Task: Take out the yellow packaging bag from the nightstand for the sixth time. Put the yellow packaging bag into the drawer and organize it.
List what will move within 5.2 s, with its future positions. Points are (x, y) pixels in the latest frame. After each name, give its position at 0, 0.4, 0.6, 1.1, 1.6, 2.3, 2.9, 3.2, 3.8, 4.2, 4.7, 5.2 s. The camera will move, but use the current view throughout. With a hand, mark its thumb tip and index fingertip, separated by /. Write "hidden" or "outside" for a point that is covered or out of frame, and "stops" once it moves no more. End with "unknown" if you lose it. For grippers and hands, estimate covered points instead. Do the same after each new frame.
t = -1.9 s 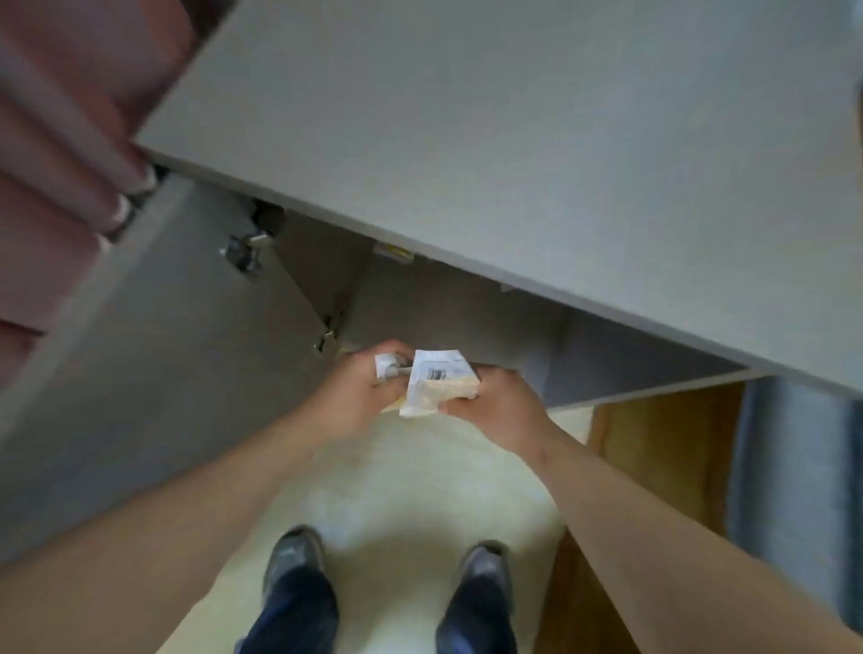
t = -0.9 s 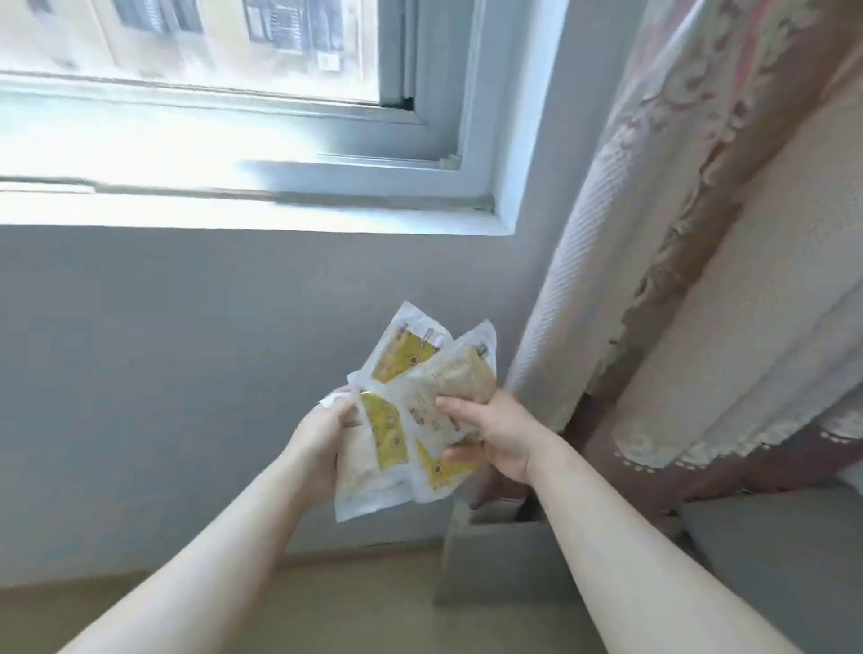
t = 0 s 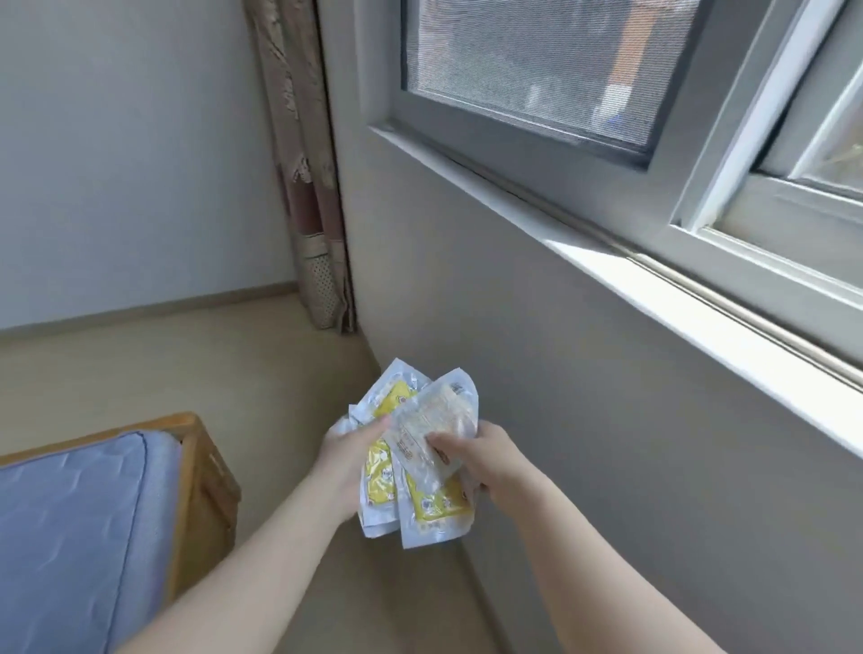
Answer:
bunch of yellow and white packets: (415, 456) (323, 356) (286, 313) (221, 227) (137, 192) outside outside outside outside outside hidden hidden
left hand: (395, 425)/(398, 424) (293, 332)/(299, 335) (260, 296)/(262, 298) (201, 210)/(197, 218) (112, 185)/(112, 188) outside outside outside outside outside unknown
right hand: (426, 439)/(432, 436) (328, 335)/(328, 334) (293, 297)/(293, 296) (229, 215)/(228, 214) (141, 183)/(133, 181) outside outside outside outside outside unknown

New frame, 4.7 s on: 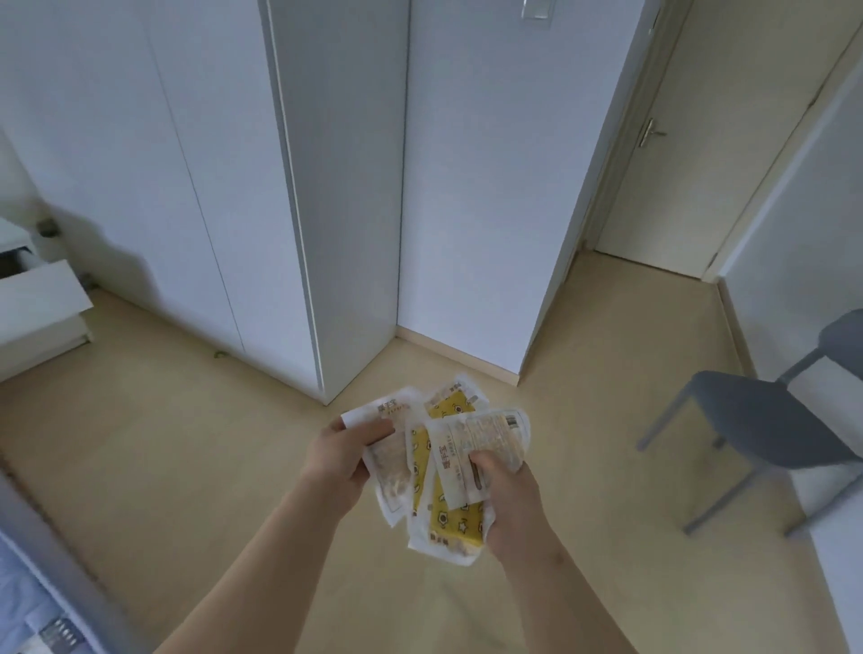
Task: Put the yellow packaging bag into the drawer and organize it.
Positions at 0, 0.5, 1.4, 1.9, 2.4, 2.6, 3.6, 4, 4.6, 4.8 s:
bunch of yellow and white packets: (438, 465) (309, 285) (9, 222) outside outside outside outside outside outside outside
left hand: (393, 440)/(390, 428) (307, 287)/(302, 274) (1, 214)/outside outside outside outside outside outside outside outside
right hand: (465, 471)/(469, 457) (320, 288)/(316, 285) (14, 212)/(9, 208) outside outside outside outside outside (23, 291)/(29, 285) (18, 296)/(24, 292)

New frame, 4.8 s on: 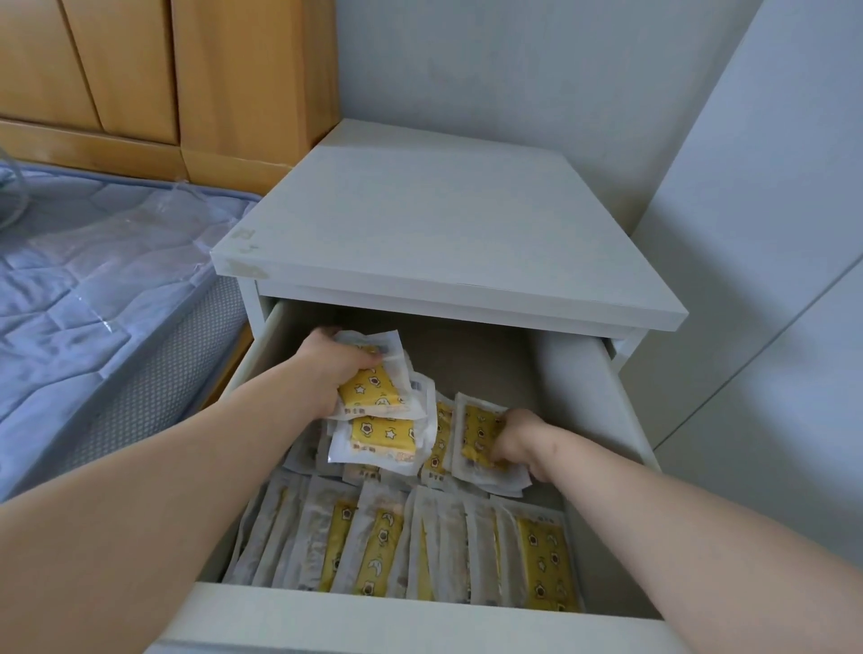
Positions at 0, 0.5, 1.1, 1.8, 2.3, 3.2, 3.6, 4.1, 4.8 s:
bunch of yellow and white packets: (379, 402) (396, 410) (455, 420) (432, 399) (507, 457) (516, 455) (520, 464) (493, 483) (485, 482)
left hand: (382, 357)/(347, 329) (401, 361)/(363, 336) (443, 413)/(415, 341) (405, 349)/(356, 324) (496, 442)/(442, 381) (490, 446)/(501, 439) (509, 487)/(506, 428) (467, 488)/(472, 428) (482, 465)/(468, 429)
right hand: (490, 447)/(504, 424) (432, 366)/(427, 398) (461, 371)/(472, 371) (457, 393)/(467, 393) (550, 394)/(538, 361) (503, 486)/(501, 405) (512, 491)/(506, 407) (521, 522)/(492, 435) (481, 522)/(481, 432)

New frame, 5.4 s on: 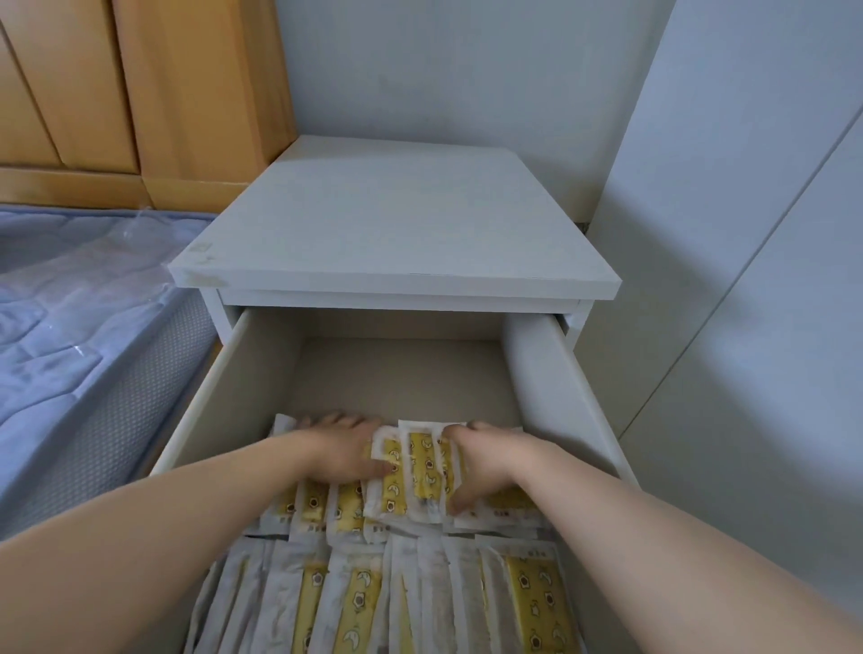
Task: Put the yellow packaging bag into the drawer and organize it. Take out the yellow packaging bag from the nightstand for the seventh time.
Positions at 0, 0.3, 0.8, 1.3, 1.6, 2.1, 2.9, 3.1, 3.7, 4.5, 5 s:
bunch of yellow and white packets: (425, 469) (430, 472) (415, 473) (407, 476) (405, 485) (401, 486) (444, 306) (444, 306) hidden hidden hidden
left hand: (397, 462)/(387, 411) (418, 477)/(406, 417) (380, 510)/(384, 410) (378, 506)/(377, 407) (392, 438)/(393, 423) (397, 439)/(398, 421) (338, 97)/(349, 134) outside unknown
right hand: (445, 509)/(438, 423) (444, 513)/(435, 421) (427, 511)/(417, 410) (400, 494)/(408, 404) (397, 489)/(402, 419) (391, 474)/(405, 424) (461, 131)/(498, 188) outside/(567, 25) unknown

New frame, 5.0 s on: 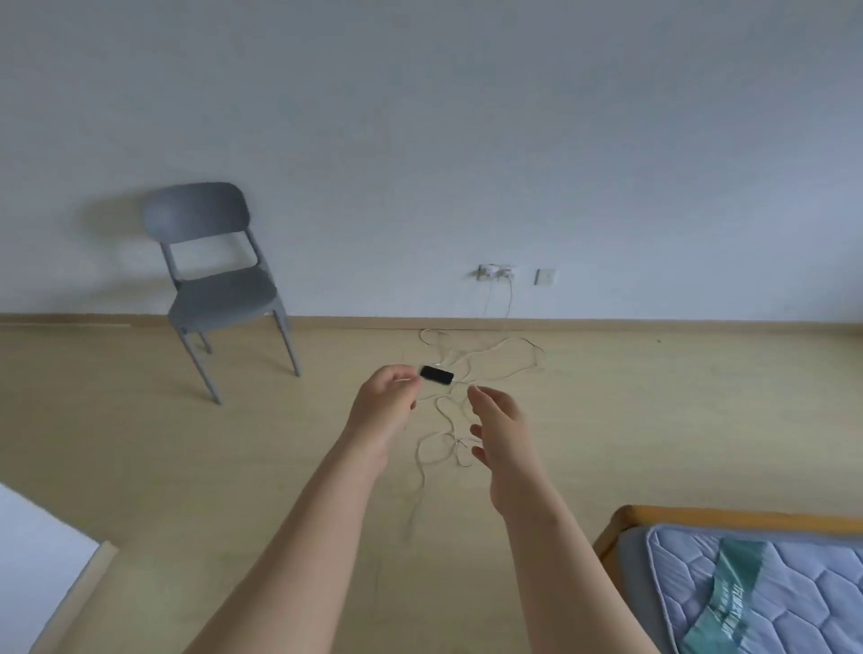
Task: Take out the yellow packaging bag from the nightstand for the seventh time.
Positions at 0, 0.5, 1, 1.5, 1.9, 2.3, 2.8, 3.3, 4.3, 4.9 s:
left hand: (422, 371)/(427, 366) (587, 243)/(593, 242) (693, 197)/(697, 197) (846, 206)/(852, 205) outside outside outside outside unknown
right hand: (474, 386)/(474, 383) (620, 254)/(618, 257) (723, 210)/(723, 216) outside outside outside outside outside unknown

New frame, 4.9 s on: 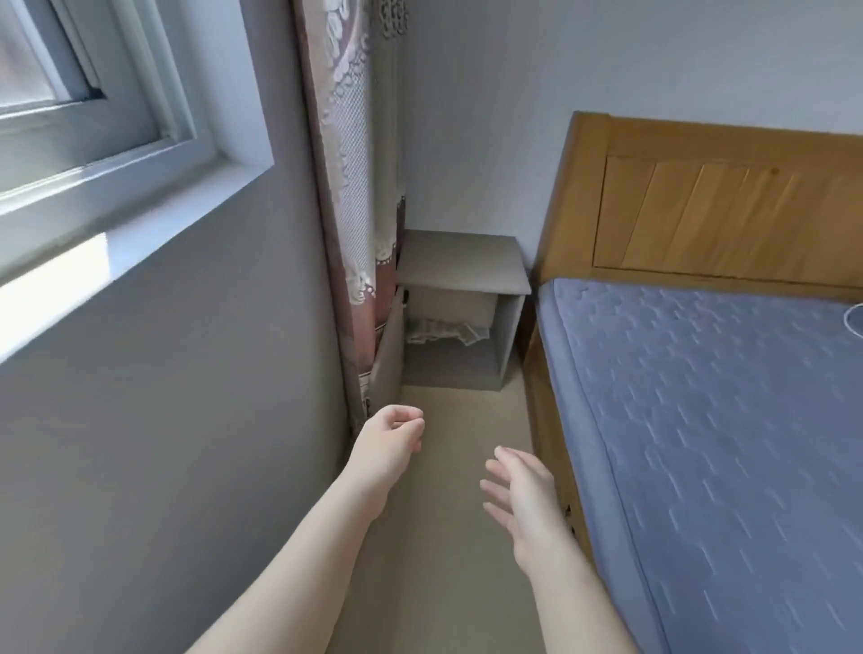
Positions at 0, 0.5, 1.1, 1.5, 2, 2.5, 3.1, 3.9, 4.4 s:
yellow packet with white edges: (467, 334) (467, 334) (467, 334) (467, 334) (467, 334) (467, 334) (463, 326) (443, 341) (444, 344)
left hand: (418, 421)/(425, 417) (454, 278)/(459, 276) (458, 261)/(459, 260) (441, 322)/(439, 323) (426, 349)/(424, 347) (430, 357)/(425, 352) stops
right hand: (498, 452)/(491, 452) (504, 283)/(502, 279) (484, 265)/(482, 267) (462, 322)/(462, 317) (446, 351)/(446, 351) (450, 349)/(452, 351) (441, 337)/(443, 324) (436, 339)/(436, 335) (419, 339)/(423, 329)

